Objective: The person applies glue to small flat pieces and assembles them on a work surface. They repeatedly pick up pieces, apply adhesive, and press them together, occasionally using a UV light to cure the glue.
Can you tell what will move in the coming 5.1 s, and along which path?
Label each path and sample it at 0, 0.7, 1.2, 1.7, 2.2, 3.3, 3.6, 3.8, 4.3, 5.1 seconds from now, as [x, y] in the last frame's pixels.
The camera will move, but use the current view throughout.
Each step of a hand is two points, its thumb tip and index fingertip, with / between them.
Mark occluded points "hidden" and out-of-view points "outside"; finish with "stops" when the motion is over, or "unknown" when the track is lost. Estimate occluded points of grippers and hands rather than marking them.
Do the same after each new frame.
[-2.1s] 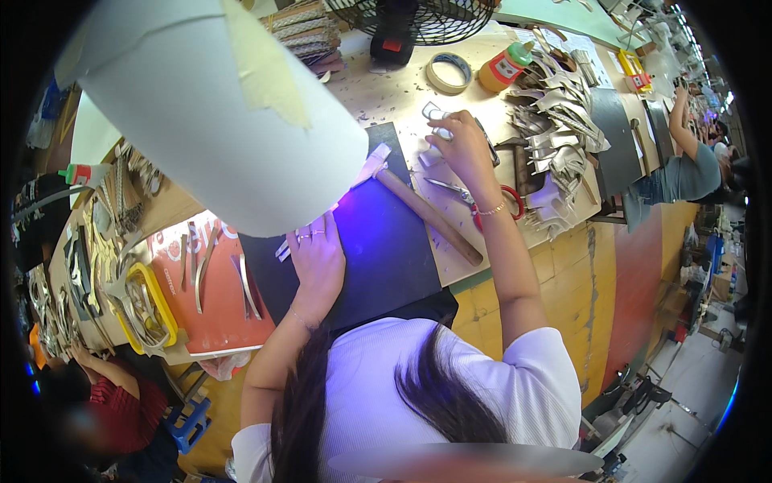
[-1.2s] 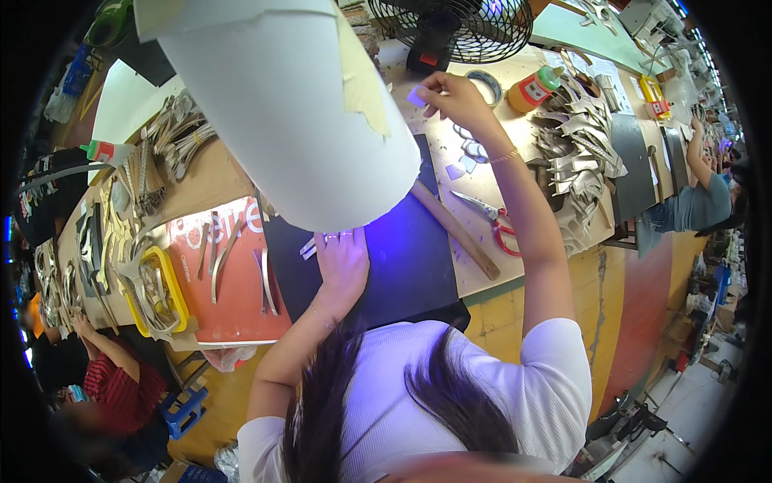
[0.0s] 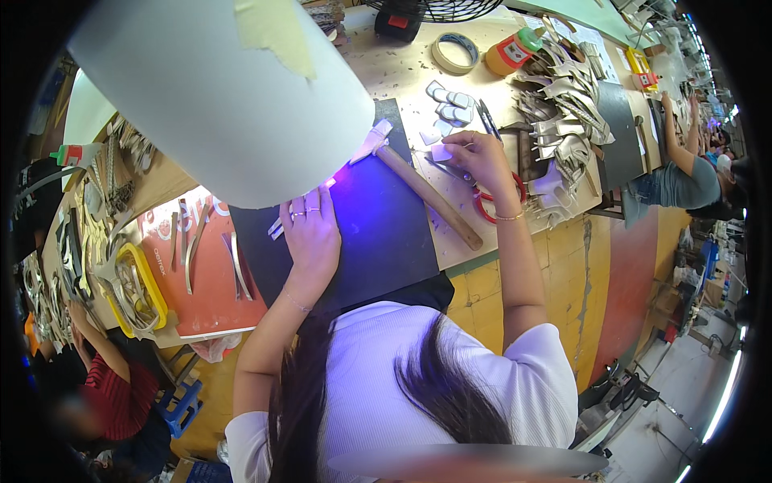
small white square piece: [443, 127] [442, 128] [443, 128] [462, 134] [433, 146] hidden hidden hidden hidden hidden
small white square piece: hidden hidden hidden hidden hidden [465, 110] [466, 107] [466, 112] [466, 132] [455, 140]
right hand: [447, 147]/[445, 142] [447, 138]/[446, 126] [445, 137]/[440, 124] [461, 136]/[461, 128] [437, 146]/[430, 135] [466, 119]/[469, 108] [465, 112]/[466, 99] [469, 113]/[469, 98] [475, 135]/[468, 117] [461, 132]/[459, 120]

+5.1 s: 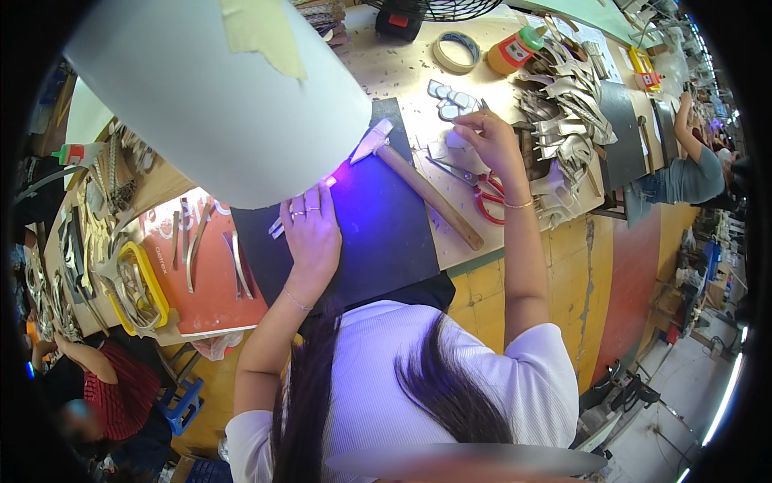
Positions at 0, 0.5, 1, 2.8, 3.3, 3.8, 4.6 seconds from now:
small white square piece: [463, 99] [464, 97] [464, 97] [379, 174] [376, 176] [376, 176] [392, 146]
right hand: [462, 131]/[460, 119] [462, 104]/[461, 89] [462, 104]/[467, 88] [380, 169]/[372, 150] [370, 170]/[363, 159] [370, 170]/[364, 162] [404, 150]/[404, 87]

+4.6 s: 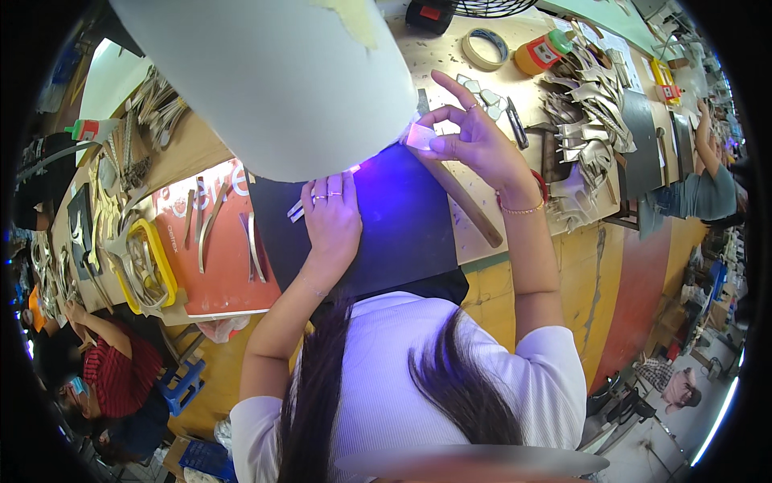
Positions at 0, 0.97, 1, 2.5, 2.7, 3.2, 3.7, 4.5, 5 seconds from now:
small white square piece: [420, 136] [442, 113] stops
small white square piece: hidden [465, 88] [465, 88] [441, 81] stops
small white square piece: hidden hidden hidden hidden hidden hidden hidden [491, 94] [511, 88]
right hand: [432, 141]/[434, 79] [466, 89]/[469, 75] [468, 87]/[471, 73] [455, 65]/[453, 53] [464, 86]/[465, 77] [478, 76]/[468, 63] [466, 79]/[459, 66] [491, 97]/[492, 90] [509, 88]/[508, 78]

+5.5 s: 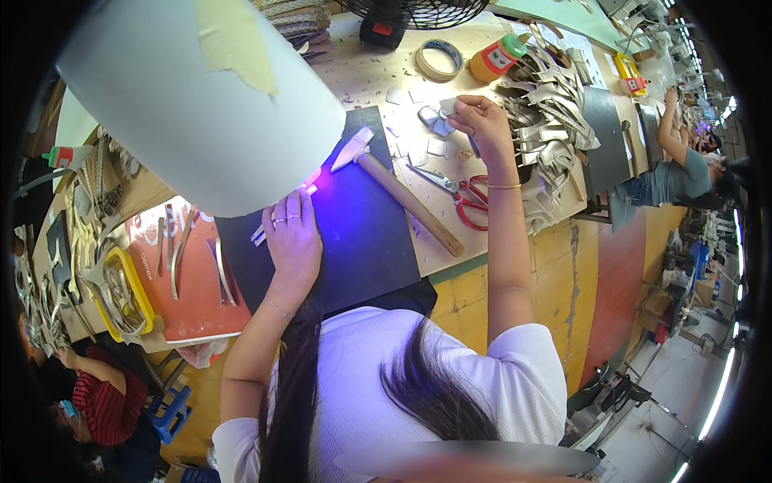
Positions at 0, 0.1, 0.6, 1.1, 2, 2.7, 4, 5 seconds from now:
small white square piece: [449, 106] [448, 106] [452, 91] stops
small white square piece: hidden hidden [453, 123] [450, 123] [447, 120] [435, 137] [419, 142] [419, 142]
small white square piece: hidden hidden [428, 116] [428, 116] [428, 116] [428, 116] [428, 113] [411, 112]
right hand: [459, 103]/[459, 101] [457, 102]/[457, 101] [459, 92]/[460, 85] [448, 131]/[448, 116] [452, 126]/[460, 97] [438, 132]/[436, 129] [435, 108]/[433, 103] [438, 120]/[437, 106]

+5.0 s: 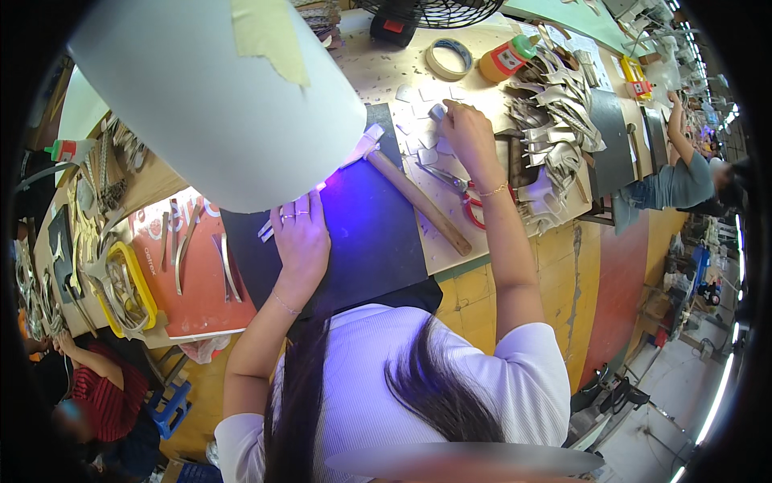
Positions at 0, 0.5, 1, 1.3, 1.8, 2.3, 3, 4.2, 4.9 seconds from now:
small white square piece: [439, 112] [460, 107] [471, 118] [460, 126] [436, 125] [429, 132] [429, 132] hidden hidden
small white square piece: hidden [458, 126] hidden hidden hidden [452, 134] [441, 150] [337, 184] [334, 184]
right hand: [447, 118]/[446, 105] [463, 111]/[466, 103] [473, 118]/[475, 116] [464, 124]/[465, 119] [445, 121]/[444, 122] [453, 143]/[449, 129] [448, 145]/[443, 138] [342, 177]/[345, 175] [337, 175]/[341, 164]

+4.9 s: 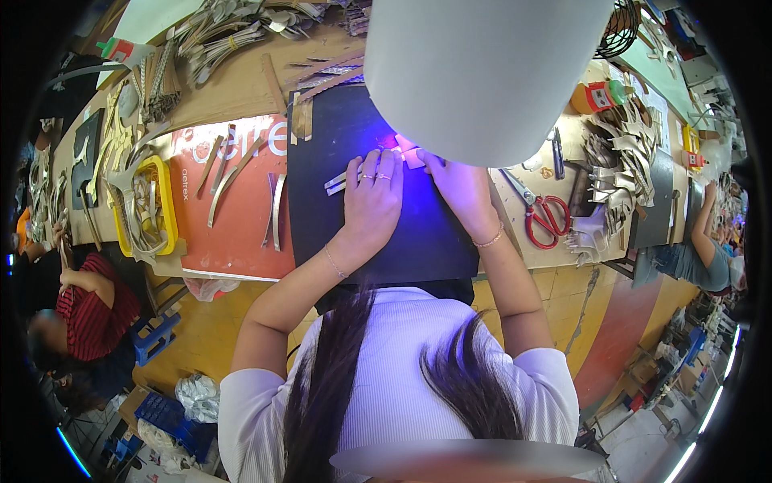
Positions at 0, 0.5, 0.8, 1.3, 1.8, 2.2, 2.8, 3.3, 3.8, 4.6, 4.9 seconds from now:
right hand: [421, 151]/[427, 141] [422, 153]/[423, 141] [423, 153]/[423, 144] [426, 154]/[427, 154] [425, 153]/[426, 148] [423, 153]/[425, 148] [449, 161]/[452, 150] [431, 176]/[416, 160] [430, 176]/[423, 157] [444, 176]/[444, 155] [436, 179]/[430, 159]

